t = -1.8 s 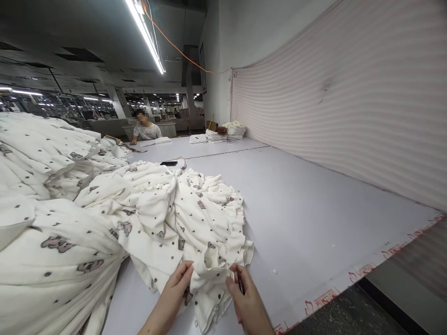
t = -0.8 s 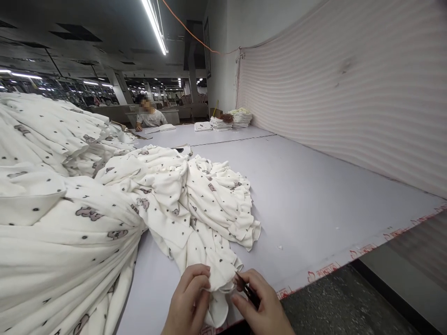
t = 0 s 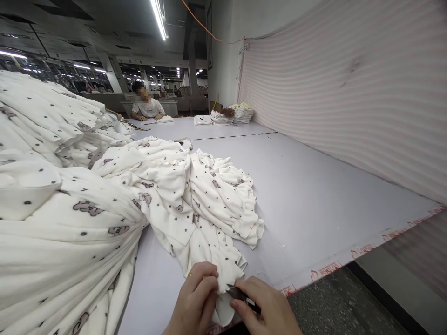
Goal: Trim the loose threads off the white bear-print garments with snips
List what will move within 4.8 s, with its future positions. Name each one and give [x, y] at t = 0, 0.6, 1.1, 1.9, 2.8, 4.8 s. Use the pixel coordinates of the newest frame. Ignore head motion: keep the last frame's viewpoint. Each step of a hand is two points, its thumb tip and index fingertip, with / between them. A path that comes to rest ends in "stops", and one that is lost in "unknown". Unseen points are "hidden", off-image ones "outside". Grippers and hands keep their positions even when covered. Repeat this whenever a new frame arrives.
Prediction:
black thread snips: [242, 297] [239, 280] [226, 282] [245, 257] [246, 258] [231, 248]
white bear-print garment: [201, 237] [198, 237] [197, 235] [205, 234] [201, 227] [200, 207]
left hand: [211, 286]/[218, 294] [219, 280]/[216, 281] [211, 271]/[213, 279] [216, 272]/[222, 260] [209, 264]/[220, 256] [218, 241]/[223, 244]
right hand: [235, 299]/[231, 295] [227, 273]/[226, 283] [220, 282]/[218, 273] [238, 254]/[239, 262] [237, 254]/[235, 256] [222, 246]/[220, 239]

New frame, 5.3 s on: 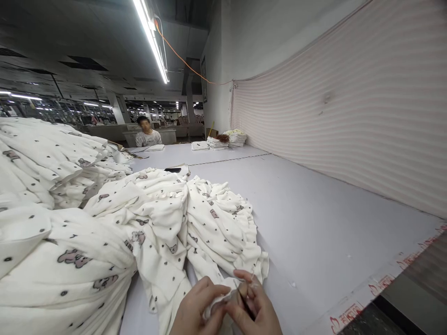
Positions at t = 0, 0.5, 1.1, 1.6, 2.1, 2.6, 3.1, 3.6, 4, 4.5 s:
black thread snips: [245, 303] [252, 269] [263, 270] [255, 262] [262, 286] [246, 287] [241, 276] [244, 280] [244, 279] [259, 276]
white bear-print garment: [203, 249] [213, 241] [216, 235] [213, 235] [215, 238] [212, 238] [210, 234] [210, 235] [212, 235] [208, 247]
left hand: [220, 299]/[226, 298] [203, 287]/[204, 299] [231, 273]/[237, 271] [227, 282]/[223, 266] [210, 278]/[214, 282] [215, 279]/[214, 286] [226, 270]/[226, 270] [228, 269]/[227, 277] [231, 270]/[230, 278] [202, 253]/[195, 262]
right hand: [232, 295]/[230, 288] [257, 276]/[250, 264] [256, 281]/[247, 259] [250, 251]/[244, 265] [251, 280]/[251, 274] [235, 282]/[236, 275] [230, 270]/[227, 277] [234, 279]/[230, 275] [234, 275]/[229, 276] [263, 281]/[256, 276]

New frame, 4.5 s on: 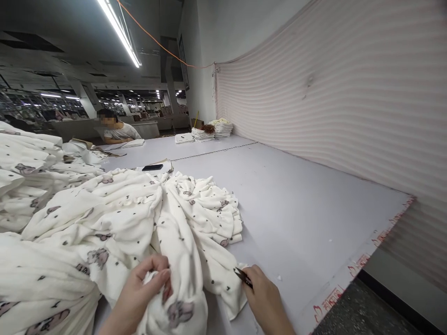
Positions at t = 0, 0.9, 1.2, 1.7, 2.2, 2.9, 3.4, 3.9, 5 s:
black thread snips: [244, 277] [246, 304] [240, 314] [237, 293] [220, 284] [221, 289] [224, 232] [234, 237] [228, 245]
white bear-print garment: [185, 256] [192, 250] [192, 253] [186, 250] [179, 250] [177, 249] [181, 234] [193, 225] [186, 240]
left hand: [174, 269]/[165, 280] [206, 309]/[211, 315] [205, 309]/[209, 319] [209, 295]/[206, 299] [207, 295]/[210, 285] [205, 284]/[203, 284] [166, 268]/[158, 279] unknown
right hand: [248, 282]/[241, 277] [238, 305]/[235, 295] [235, 317]/[226, 311] [227, 292]/[228, 297] [214, 275]/[214, 287] [209, 288]/[206, 286] [229, 238]/[223, 232] [226, 232]/[226, 246] [217, 243]/[213, 244]

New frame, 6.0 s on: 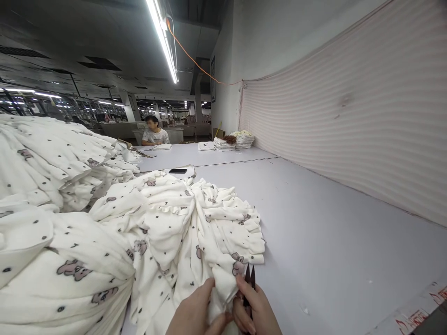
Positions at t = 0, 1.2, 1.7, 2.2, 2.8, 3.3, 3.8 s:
black thread snips: [249, 282] [240, 304] [249, 303] [247, 298] [251, 305] [241, 292] [239, 283]
left hand: [218, 311]/[217, 289] [215, 289]/[224, 289] [217, 290]/[227, 288] [221, 290]/[230, 288] [219, 292]/[230, 288] [227, 284]/[228, 296] [227, 277]/[220, 288]
right hand: [240, 272]/[240, 298] [232, 298]/[228, 291] [240, 304]/[238, 288] [241, 295]/[235, 284] [242, 304]/[235, 296] [231, 289]/[229, 285] [235, 275]/[233, 273]

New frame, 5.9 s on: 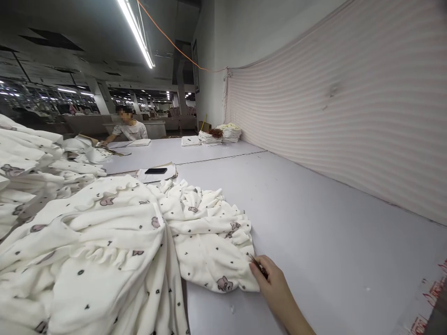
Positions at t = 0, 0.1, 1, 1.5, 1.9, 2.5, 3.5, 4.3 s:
black thread snips: [261, 268] [258, 274] [251, 288] [237, 316] [246, 321] [238, 326] [238, 309] [238, 304]
white bear-print garment: [206, 253] [207, 253] [201, 264] [191, 252] [195, 257] [193, 258] [190, 258] [190, 255]
right hand: [251, 261]/[251, 271] [248, 268]/[246, 278] [240, 285]/[238, 290] [226, 306]/[232, 305] [235, 319]/[234, 316] [224, 327]/[226, 316] [230, 297]/[229, 307] [229, 299]/[223, 298]

